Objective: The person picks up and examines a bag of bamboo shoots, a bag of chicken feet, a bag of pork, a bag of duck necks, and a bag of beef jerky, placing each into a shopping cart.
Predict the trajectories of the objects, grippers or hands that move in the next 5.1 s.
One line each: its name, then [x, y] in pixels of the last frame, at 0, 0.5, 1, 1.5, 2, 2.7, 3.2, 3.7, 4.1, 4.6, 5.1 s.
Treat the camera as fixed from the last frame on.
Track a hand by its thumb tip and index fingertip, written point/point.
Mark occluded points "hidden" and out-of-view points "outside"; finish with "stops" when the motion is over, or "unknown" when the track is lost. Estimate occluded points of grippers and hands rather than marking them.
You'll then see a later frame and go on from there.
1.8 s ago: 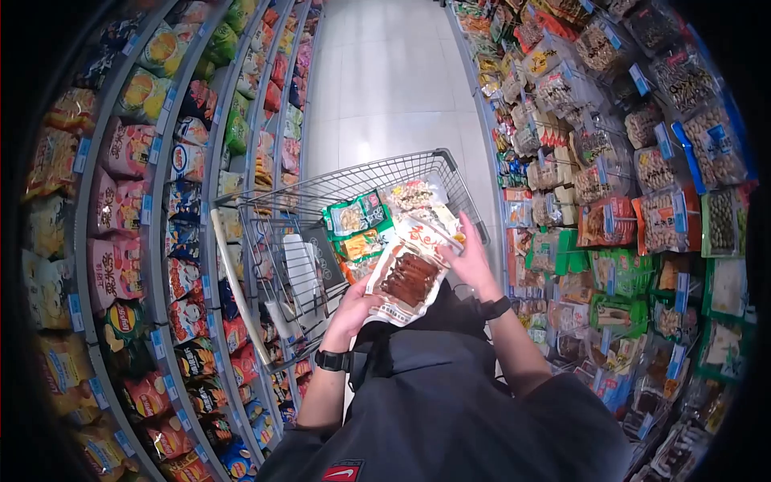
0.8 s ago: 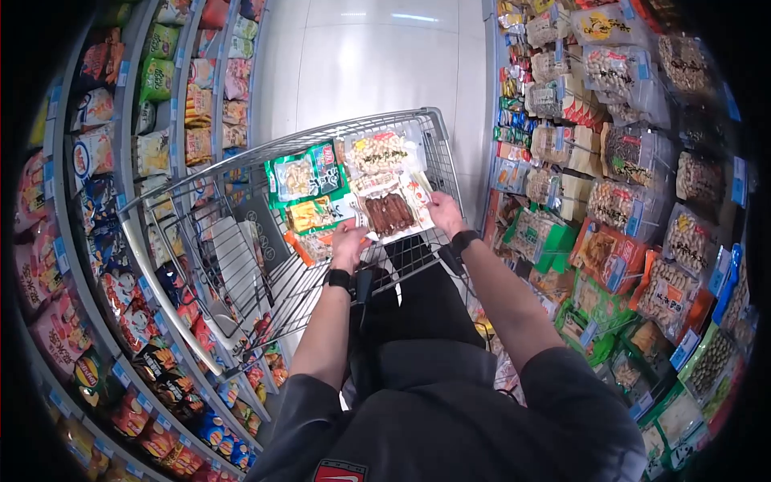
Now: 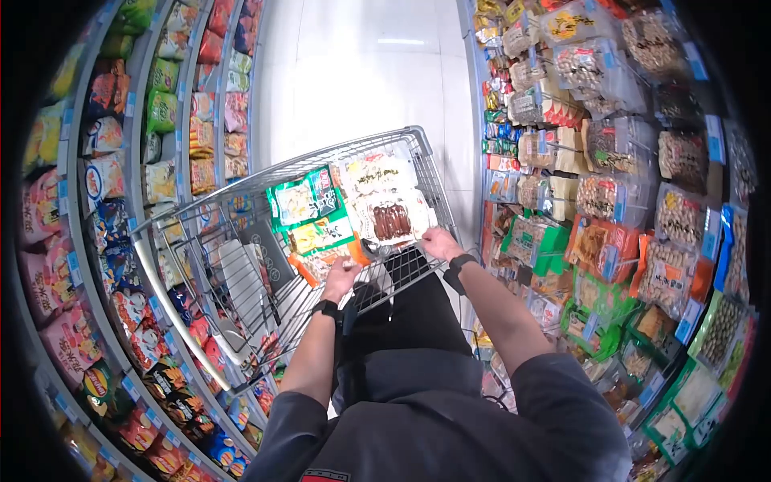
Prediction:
white bag with brown braised leg: hidden hidden hidden hidden [555, 480] [555, 480] [555, 480] [555, 480] [552, 479] outside outside
left hand: [360, 266]/[348, 258] [357, 313]/[354, 301] [332, 366]/[332, 345] [343, 399]/[344, 383] [423, 460]/[430, 449] [472, 471]/[478, 461] [512, 463]/[519, 455] [544, 467]/[558, 458] [551, 473]/[560, 466] outside/[546, 478] outside
right hand: [422, 243]/[423, 239] [424, 295]/[428, 287] [401, 395]/[407, 388] [389, 429]/[395, 417] [431, 472]/[432, 463] [466, 475]/[466, 468] [500, 469]/[504, 462] [541, 478]/[549, 479] [545, 469]/[545, 467] outside outside

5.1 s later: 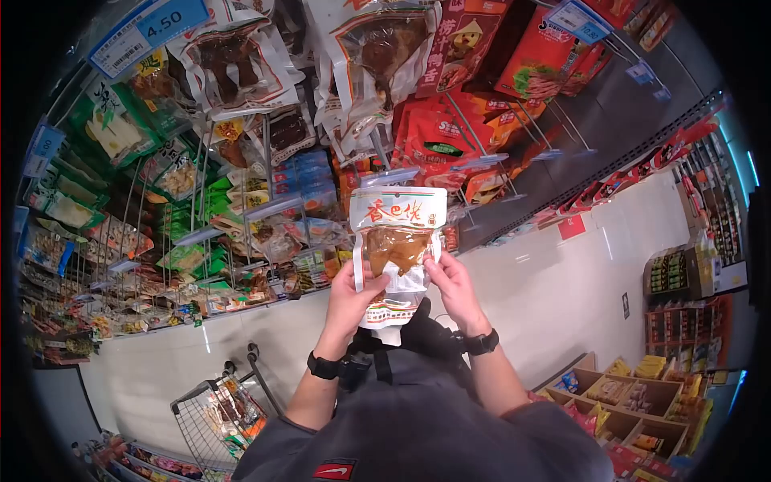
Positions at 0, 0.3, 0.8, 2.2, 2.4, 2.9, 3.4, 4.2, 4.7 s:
white bag with brown braised leg: [395, 255] [425, 291] [493, 305] [416, 291] [414, 283] [394, 299] [403, 302] [418, 285] [402, 287]
left hand: [384, 277]/[377, 268] [405, 286]/[404, 270] [468, 305]/[458, 287] [400, 320]/[384, 292] [415, 324]/[390, 285] [380, 309]/[386, 295] [398, 327]/[395, 302] [384, 318]/[386, 301] [380, 308]/[365, 287]
right hand: [429, 262]/[420, 256] [451, 291]/[442, 289] [497, 315]/[485, 294] [428, 288]/[420, 284] [421, 299]/[417, 283] [421, 308]/[416, 284] [425, 306]/[417, 298] [439, 285]/[431, 276] [421, 299]/[415, 280]

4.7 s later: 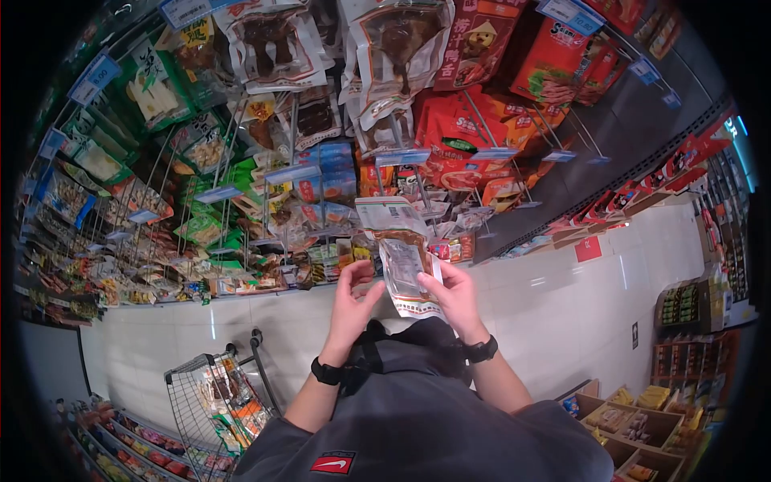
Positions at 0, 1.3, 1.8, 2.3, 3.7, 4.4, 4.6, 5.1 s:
white bag with brown braised leg: [404, 257] [389, 277] [391, 271] [413, 284] [403, 280] [411, 269] [417, 251] [417, 236]
left hand: [382, 284]/[370, 264] [367, 279]/[372, 266] [370, 283]/[374, 269] [387, 301]/[391, 279] [355, 273]/[376, 271] [382, 270]/[393, 275] [403, 273]/[405, 265] [413, 269]/[418, 263]
right hand: [422, 277]/[419, 259] [427, 299]/[416, 272] [426, 294]/[418, 270] [439, 283]/[430, 268] [453, 270]/[432, 264] [452, 264]/[443, 255] [458, 252]/[450, 239] [458, 234]/[446, 227]

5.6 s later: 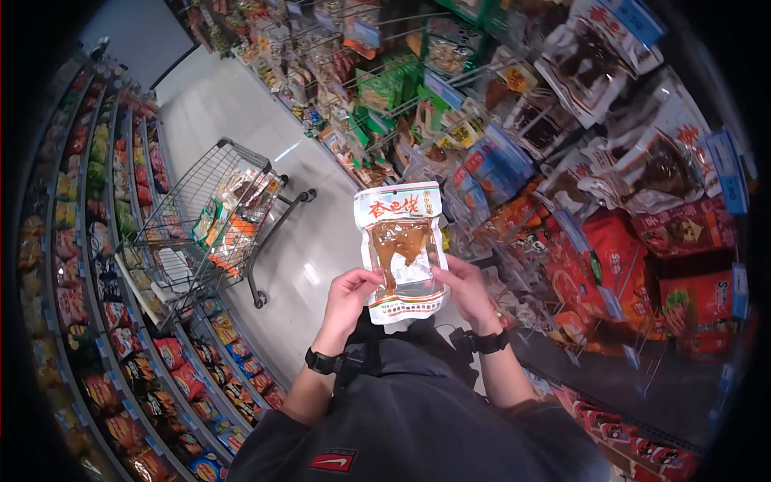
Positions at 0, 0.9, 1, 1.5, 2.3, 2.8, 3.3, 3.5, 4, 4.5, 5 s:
white bag with brown braised leg: [402, 252] [275, 235] [263, 226] [224, 188] [251, 195] [247, 187] stops
wire shopping cart: [207, 235] [207, 235] [207, 235] [207, 235] [207, 235] [207, 235] [207, 235] [207, 235] [203, 225] [218, 228] [245, 263]
left hand: [375, 282]/[380, 281] [203, 248]/[200, 249] [185, 232]/[187, 228] [175, 177]/[180, 181] [211, 185]/[210, 192] [211, 189]/[214, 189] [217, 208]/[221, 211] [225, 221]/[228, 223] [232, 241]/[223, 228] [250, 249]/[238, 243] [285, 277]/[279, 275]
right hand: [435, 271]/[428, 259] [224, 185]/[223, 183] [222, 177]/[220, 175] [206, 152]/[207, 154] [241, 166]/[244, 168] [235, 165]/[236, 168] [246, 153]/[249, 155] [252, 163]/[254, 164] [336, 252]/[339, 255] [355, 298]/[358, 295] [435, 373]/[434, 372]

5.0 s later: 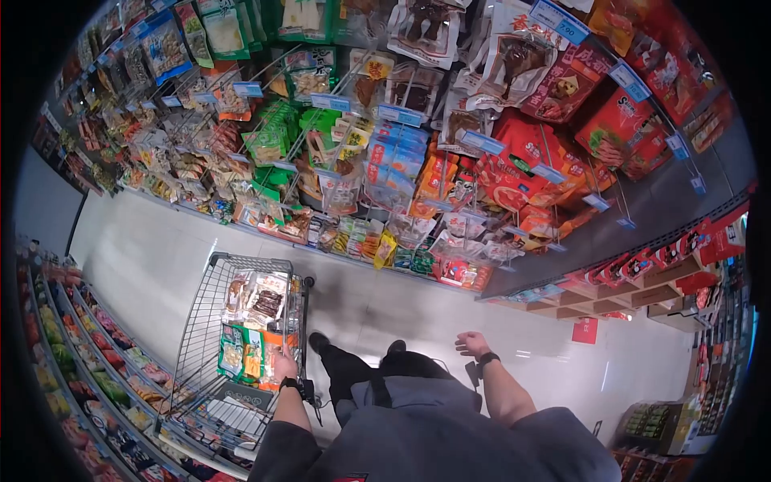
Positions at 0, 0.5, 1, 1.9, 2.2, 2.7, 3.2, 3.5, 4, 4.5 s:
red Salami jerky bag: [518, 160] [518, 160] [518, 160] [518, 160] [509, 165] [507, 188] [515, 217] [518, 243] [502, 253] [488, 258]
wire shopping cart: [241, 355] [273, 355] [295, 357] [327, 343] stops
left hand: [283, 344]/[276, 346] [340, 367]/[327, 351] [357, 365]/[347, 358] [511, 204]/[499, 190] [504, 175]/[490, 154] [499, 173]/[490, 156] [523, 241]/[519, 231] [531, 264]/[525, 255] [513, 272]/[504, 259] [490, 278]/[480, 265]
right hand: [459, 335]/[457, 337] [469, 357]/[466, 358] [465, 343]/[462, 344] [539, 226]/[539, 218] [533, 197]/[537, 190] [541, 199]/[533, 199] [560, 221]/[551, 218] [548, 263]/[539, 254] [527, 289]/[520, 280] [512, 294]/[504, 287]

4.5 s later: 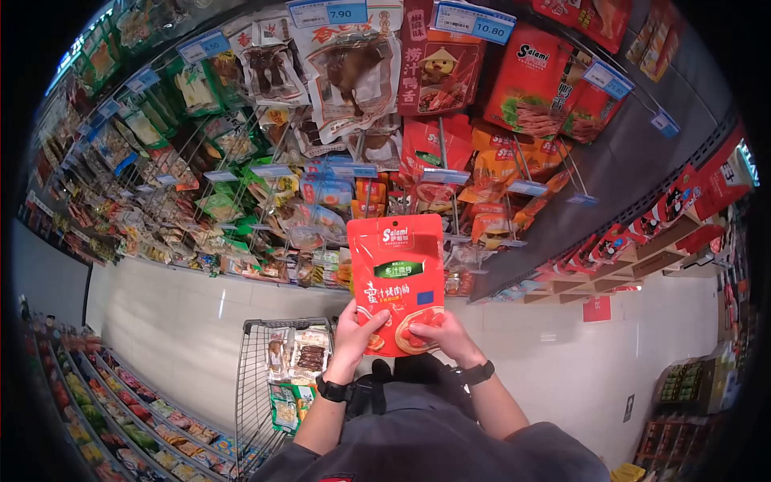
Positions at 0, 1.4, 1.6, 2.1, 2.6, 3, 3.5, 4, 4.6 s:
red Salami jerky bag: [398, 286] [452, 244] [449, 243] [455, 256] [461, 256] [451, 251] [448, 267] [471, 266] [464, 286]
left hand: [386, 312]/[378, 298] [455, 280]/[435, 253] [457, 281]/[445, 252] [435, 279]/[444, 273] [442, 280]/[437, 266] [446, 296]/[438, 272] [442, 294]/[449, 280] [449, 285]/[453, 279] [454, 282]/[452, 269]
right hand: [415, 325]/[411, 317] [466, 285]/[455, 271] [470, 296]/[457, 270] [486, 282]/[476, 272] [479, 289]/[470, 278] [472, 283]/[464, 273] [471, 298]/[464, 280] [500, 291]/[498, 276] [494, 287]/[495, 276]

